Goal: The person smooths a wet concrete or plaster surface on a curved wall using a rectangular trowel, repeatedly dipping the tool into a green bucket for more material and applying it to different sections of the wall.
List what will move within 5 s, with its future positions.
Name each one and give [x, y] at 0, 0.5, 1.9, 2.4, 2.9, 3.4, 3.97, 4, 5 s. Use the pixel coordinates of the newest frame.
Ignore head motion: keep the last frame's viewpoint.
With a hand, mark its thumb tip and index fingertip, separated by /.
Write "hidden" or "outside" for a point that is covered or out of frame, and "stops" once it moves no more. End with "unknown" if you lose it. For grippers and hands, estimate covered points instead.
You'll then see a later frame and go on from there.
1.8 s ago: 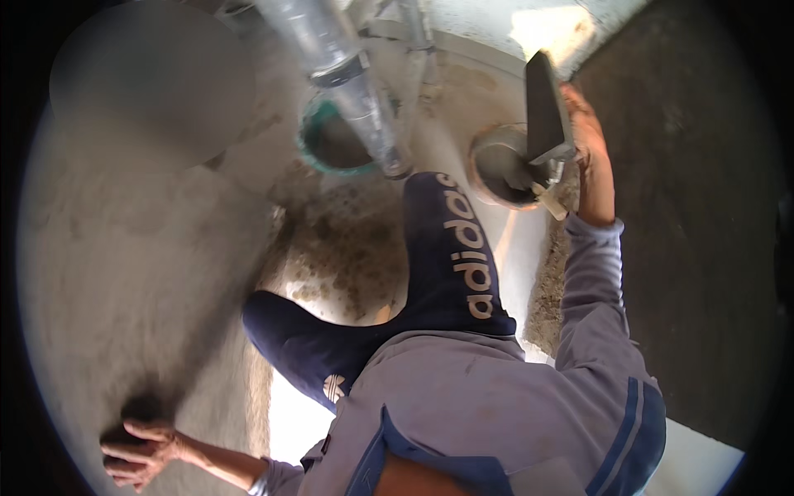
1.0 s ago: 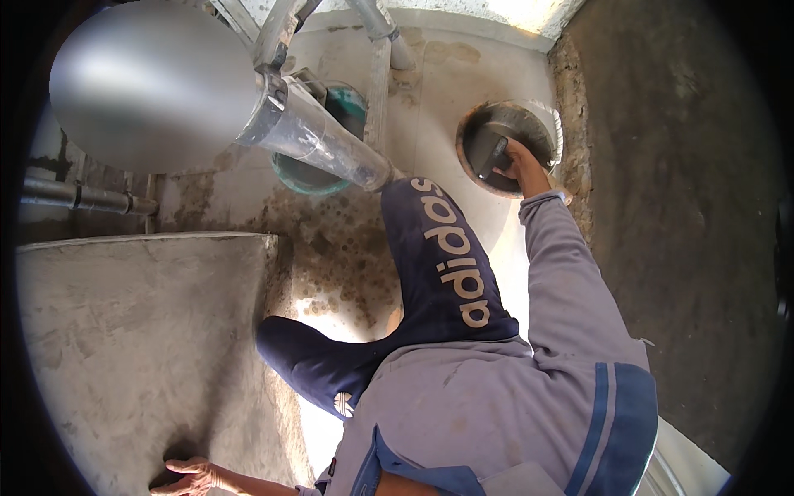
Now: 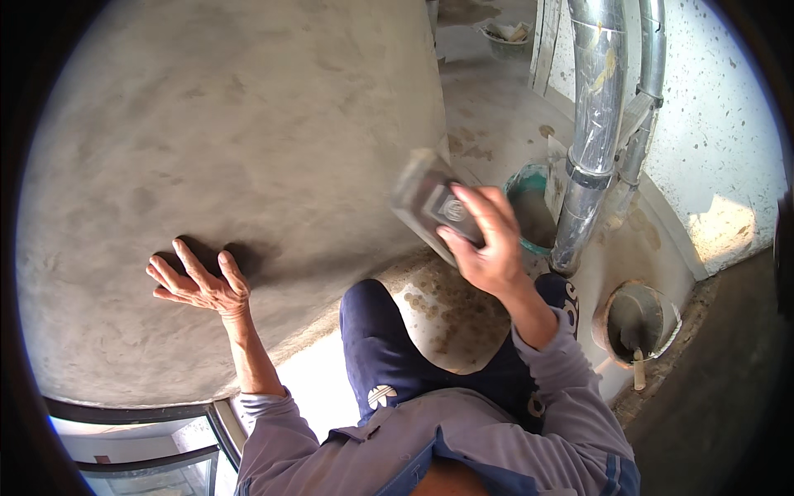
dark rectangular plastering float: [437, 208] [386, 167] [404, 145] [379, 143] [389, 129] [398, 119] [419, 187] [412, 155] [423, 220]
left hand: [222, 253]/[174, 238] [225, 257]/[178, 243] [227, 259]/[174, 245] outside [252, 473]/outside [242, 481]/outside [400, 367]/[398, 344] [396, 366]/[394, 343] [390, 360]/[390, 340]
right hand: [445, 231]/[457, 187] [397, 198]/[400, 161] [399, 173]/[420, 138] [378, 171]/[391, 133] [397, 141]/[392, 97] [410, 140]/[406, 94] [421, 201]/[422, 160] [418, 178]/[418, 132] [427, 230]/[427, 198]

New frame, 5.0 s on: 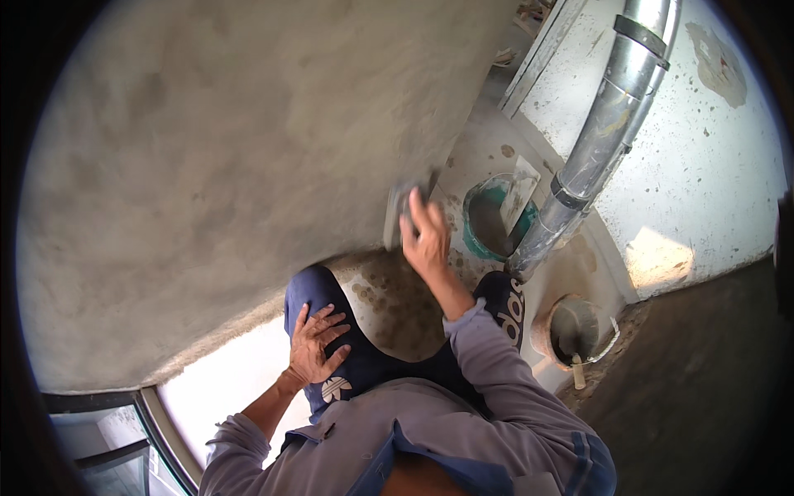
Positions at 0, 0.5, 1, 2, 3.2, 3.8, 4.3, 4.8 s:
dark rectangular plastering float: [404, 211] [394, 165] [598, 308] [564, 334] [405, 208] [406, 200] [423, 173] [403, 234]
left hand: [347, 351]/[347, 330] [344, 352]/[344, 331] [337, 351]/[337, 332] [331, 351]/[325, 330] [340, 350]/[340, 328] stops
right hand: [405, 222]/[415, 190] [391, 182]/[396, 145] [616, 309]/[620, 299] [576, 340]/[574, 334] [403, 220]/[421, 184] [401, 222]/[425, 184] [421, 199]/[443, 155] [402, 240]/[417, 207]

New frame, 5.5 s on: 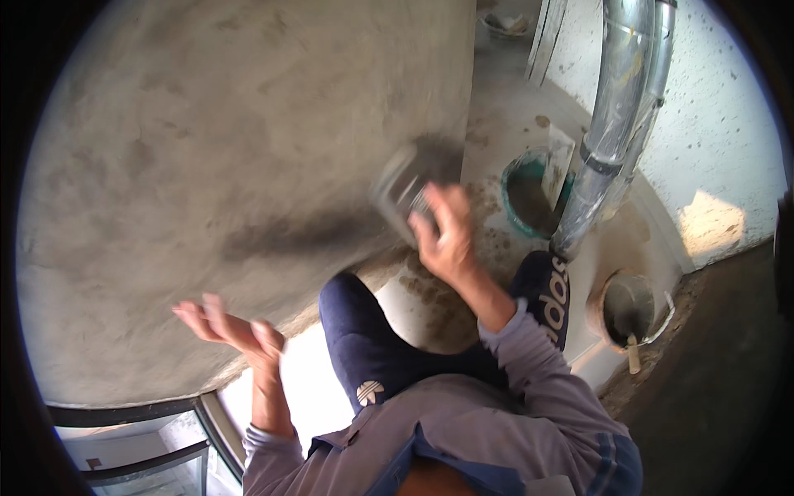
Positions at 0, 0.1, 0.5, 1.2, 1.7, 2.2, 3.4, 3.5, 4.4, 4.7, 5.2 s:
dark rectangular plastering float: [413, 196] [440, 131] [409, 198] [430, 220] [432, 54] outside [439, 172] [460, 59] outside [480, 154] [456, 11]
left hand: [260, 323]/[212, 293] [194, 293]/[145, 273] [189, 260]/[134, 249] [187, 254]/[136, 246] [188, 256]/[137, 244] [191, 256]/[142, 240] stops
right hand: [415, 216]/[425, 183] [443, 155]/[466, 122] [419, 212]/[409, 180] [433, 228]/[412, 215] [456, 79]/[437, 55] [488, 21]/outside [459, 180]/[435, 161] [492, 80]/[469, 51] [456, 20]/outside [494, 163]/[500, 131] [463, 4]/outside

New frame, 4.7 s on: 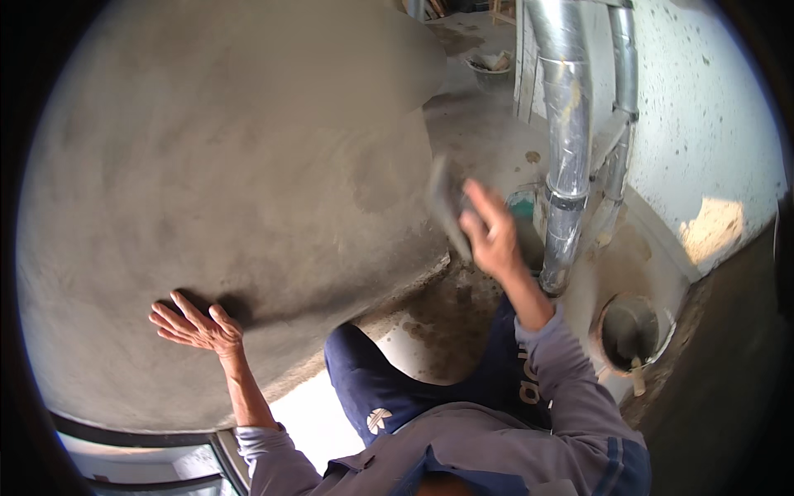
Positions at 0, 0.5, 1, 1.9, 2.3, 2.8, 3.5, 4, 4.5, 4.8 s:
dark rectangular plastering float: [452, 208] [414, 78] [454, 234] [614, 334] [618, 341] [532, 253] [404, 162] [380, 187] [409, 160] [430, 198]
right hand: [465, 216]/[468, 185] [417, 71]/[404, 45] [461, 231]/[457, 207] [622, 328]/[619, 327] [632, 340]/[626, 339] [544, 277]/[549, 221] [407, 189]/[424, 148] [389, 203]/[392, 164] [416, 187]/[427, 146] [432, 219]/[448, 181]

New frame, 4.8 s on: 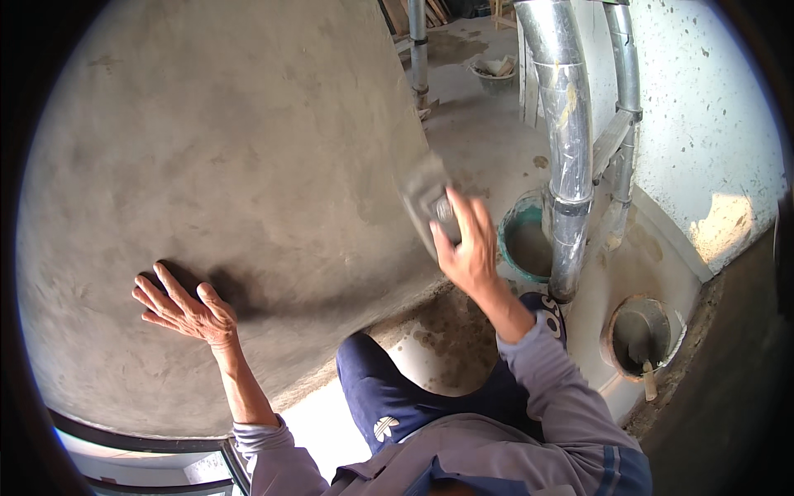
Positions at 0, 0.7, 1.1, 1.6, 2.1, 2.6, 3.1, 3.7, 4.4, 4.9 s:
dark rectangular plastering float: [434, 208] [465, 149] [442, 136] [438, 125] [416, 228] [426, 156] [417, 115] [417, 112] [376, 12] [387, 223]
right hand: [437, 228]/[451, 190] [474, 152]/[476, 120] [442, 129]/[425, 100] [462, 146]/[456, 117] [425, 235]/[400, 228] [447, 165]/[428, 151] [446, 138]/[428, 116] [441, 145]/[425, 121] [415, 39]/outside [398, 230]/[369, 217]

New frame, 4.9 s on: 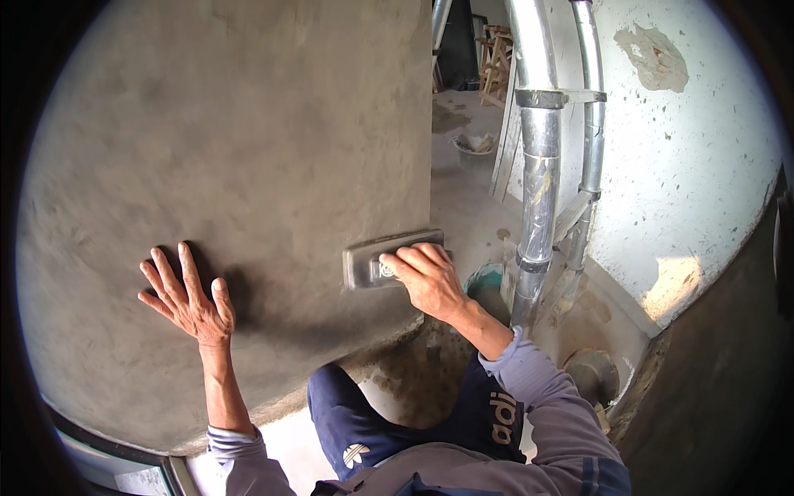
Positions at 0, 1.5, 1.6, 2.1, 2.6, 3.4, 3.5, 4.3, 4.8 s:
dark rectangular plastering float: [392, 260] [484, 292] [469, 301] [452, 154] [406, 106] [423, 106] [426, 71] [380, 105] [434, 44]
left hand: [218, 276]/[178, 241] [210, 276]/[163, 247] [210, 276]/[165, 248] [218, 276]/[178, 243] [222, 278]/[182, 243] [371, 438]/[368, 415] [369, 434]/[366, 413] unknown
right hand: [398, 268]/[380, 253] [489, 301]/[487, 298] [476, 302]/[473, 301] [456, 170]/[476, 146] [419, 128]/[410, 107] [434, 135]/[433, 105] [439, 101]/[440, 70] [408, 136]/[399, 112] [453, 78]/[455, 50]

